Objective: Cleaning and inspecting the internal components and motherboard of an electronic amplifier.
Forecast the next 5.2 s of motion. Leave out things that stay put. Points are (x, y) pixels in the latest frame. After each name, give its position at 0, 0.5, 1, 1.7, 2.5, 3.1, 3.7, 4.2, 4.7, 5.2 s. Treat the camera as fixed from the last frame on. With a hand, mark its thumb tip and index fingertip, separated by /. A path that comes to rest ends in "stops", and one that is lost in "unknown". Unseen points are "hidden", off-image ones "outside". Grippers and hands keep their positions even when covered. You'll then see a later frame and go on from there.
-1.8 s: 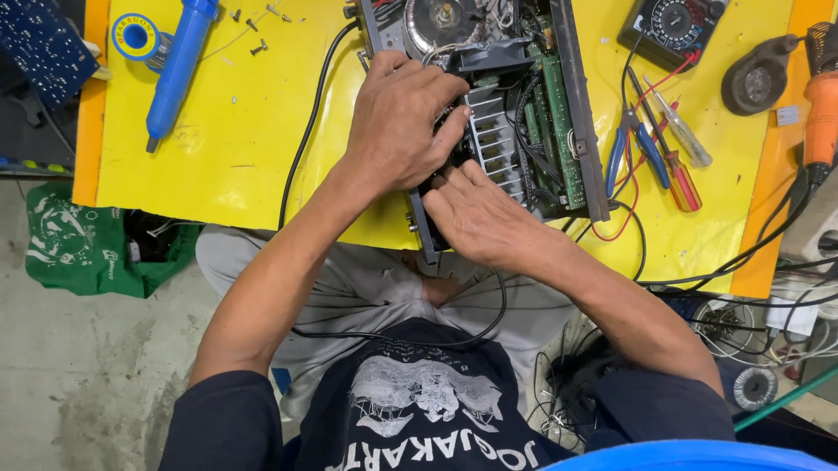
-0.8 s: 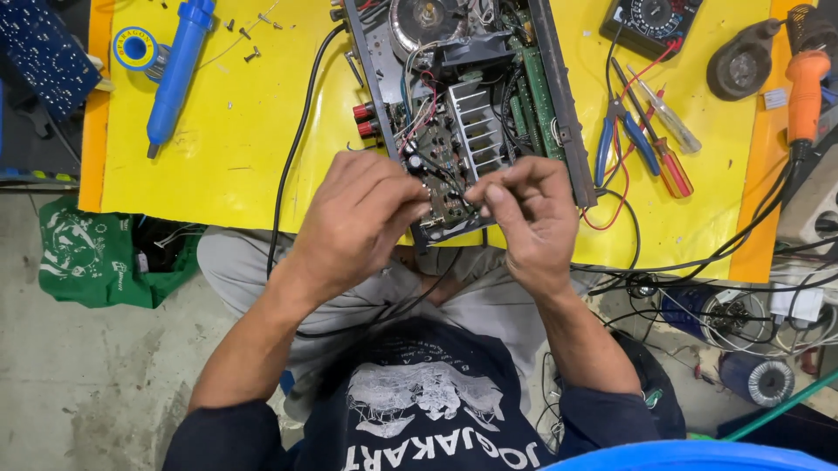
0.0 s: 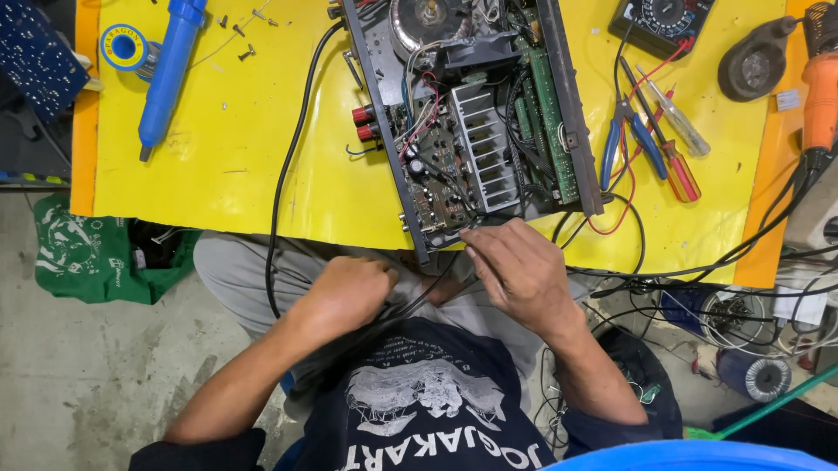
left hand: (381, 291)/(379, 297) (392, 267)/(389, 275) (388, 281)/(374, 301) (374, 279)/(362, 286) (392, 60)/(394, 65) (398, 53)/(393, 62) (389, 49)/(386, 62) (383, 28)/(394, 35) (359, 267)/(360, 268) (407, 100)/(404, 96)
right hand: (467, 246)/(459, 236) (464, 235)/(459, 226) (470, 229)/(465, 220) (455, 240)/(450, 227) (452, 236)/(454, 222) (449, 245)/(451, 234) (449, 252)/(449, 243) (455, 249)/(454, 238) (468, 235)/(458, 227) (432, 201)/(440, 165)

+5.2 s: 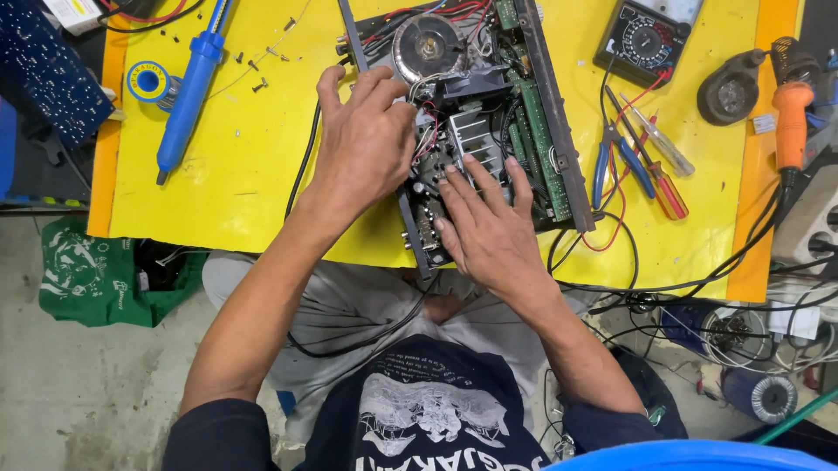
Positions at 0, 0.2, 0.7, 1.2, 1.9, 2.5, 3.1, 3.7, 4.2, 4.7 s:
left hand: (411, 125)/(408, 121) (415, 127)/(416, 118) (415, 123)/(423, 120) (417, 121)/(425, 119) (477, 96)/(463, 60) (472, 95)/(465, 72) (473, 96)/(469, 70) (465, 103)/(468, 69) (468, 127)/(474, 57) (471, 125)/(473, 59)
right hand: (435, 218)/(443, 184) (432, 220)/(447, 179) (448, 222)/(464, 175) (447, 224)/(466, 174) (442, 232)/(472, 183) (441, 231)/(471, 181) (441, 231)/(472, 181) (439, 222)/(470, 172) (465, 231)/(486, 187) (436, 279)/(445, 242)

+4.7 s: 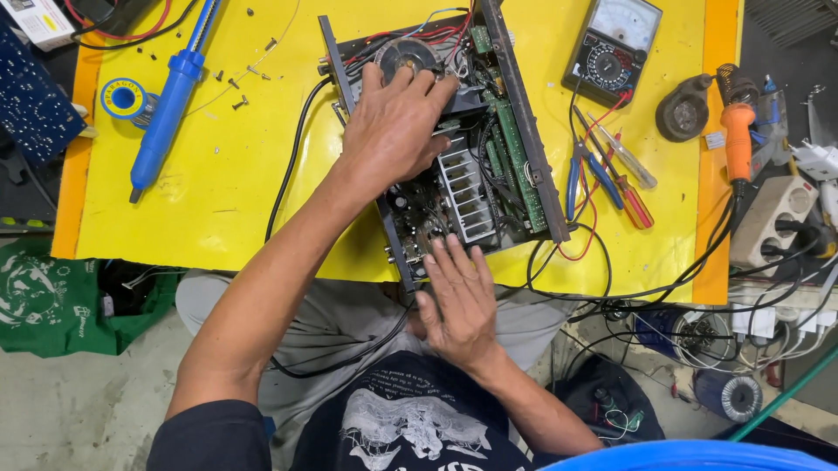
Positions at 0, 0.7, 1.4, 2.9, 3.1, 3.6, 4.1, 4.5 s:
left hand: (448, 144)/(448, 83) (446, 143)/(448, 78) (447, 143)/(447, 83) (468, 123)/(497, 97) (466, 125)/(500, 95) (395, 104)/(422, 60) (376, 100)/(382, 51) (377, 96)/(381, 54)
right hand: (417, 294)/(426, 258) (456, 283)/(457, 246) (450, 249)/(477, 210) (545, 213)/(559, 184) (546, 212)/(559, 183) (483, 274)/(490, 243) (417, 250)/(425, 208) (416, 247)/(419, 215)

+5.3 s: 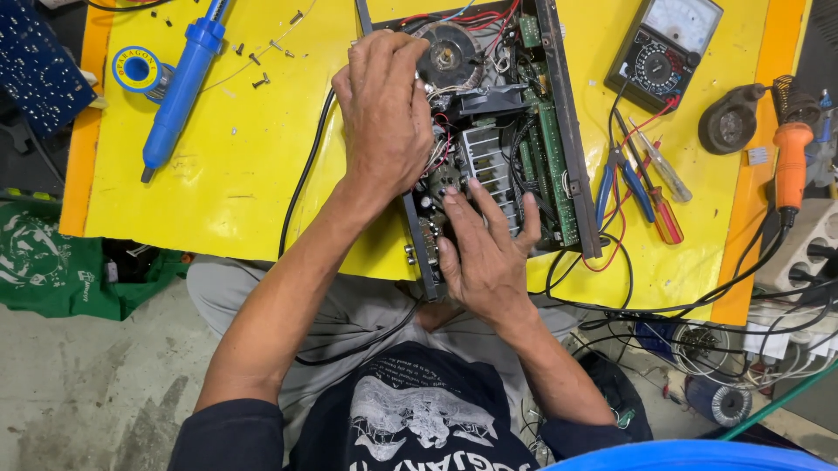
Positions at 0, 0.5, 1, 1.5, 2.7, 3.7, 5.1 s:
left hand: (416, 89)/(424, 50) (414, 88)/(424, 50) (415, 86)/(424, 52) (415, 86)/(427, 58) (411, 88)/(427, 64) (414, 89)/(430, 67) (417, 91)/(433, 71)
right hand: (439, 239)/(447, 202) (431, 224)/(441, 181) (432, 225)/(438, 185) (466, 217)/(484, 167) (434, 228)/(417, 184) (444, 260)/(424, 233) (452, 269)/(449, 255)

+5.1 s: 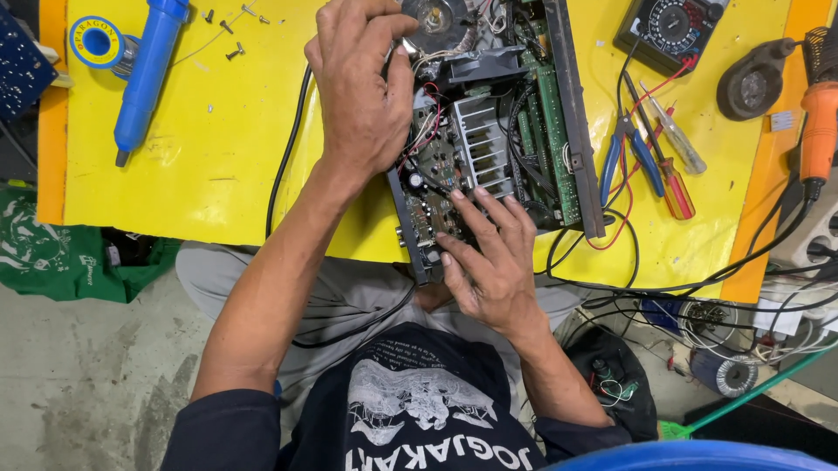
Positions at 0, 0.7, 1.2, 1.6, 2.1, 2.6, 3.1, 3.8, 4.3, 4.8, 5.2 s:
left hand: (399, 58)/(415, 35) (401, 57)/(416, 37) (403, 57)/(419, 37) (401, 58)/(416, 39) (411, 59)/(417, 41) (418, 174)/(397, 170) (416, 173)/(389, 177) (431, 158)/(413, 157) (443, 129)/(432, 137) (435, 137)/(430, 141) (439, 142)/(425, 146)
right hand: (443, 254)/(440, 239) (482, 273)/(480, 261) (464, 266)/(467, 240) (458, 263)/(460, 241) (439, 226)/(442, 195) (427, 211)/(426, 192) (435, 210)/(427, 201) (441, 226)/(430, 204) (421, 228)/(430, 183) (423, 223)/(430, 186) (419, 232)/(429, 193)

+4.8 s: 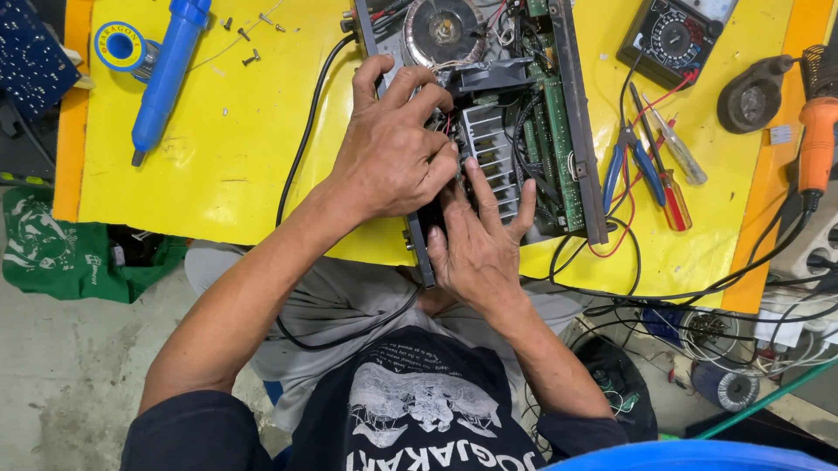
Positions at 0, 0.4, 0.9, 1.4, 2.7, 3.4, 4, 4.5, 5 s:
left hand: (447, 141)/(441, 146) (450, 147)/(437, 151) (440, 169)/(425, 168) (443, 156)/(430, 158) (443, 161)/(422, 150) (444, 160)/(422, 149) (448, 157)/(421, 150) (445, 156)/(421, 150) (442, 138)/(428, 134)
right hand: (433, 225)/(440, 189) (430, 233)/(439, 196) (438, 219)/(453, 197) (426, 221)/(449, 180) (422, 219)/(446, 185) (423, 218)/(445, 185) (425, 215)/(446, 186) (429, 217)/(445, 187) (438, 254)/(441, 243)

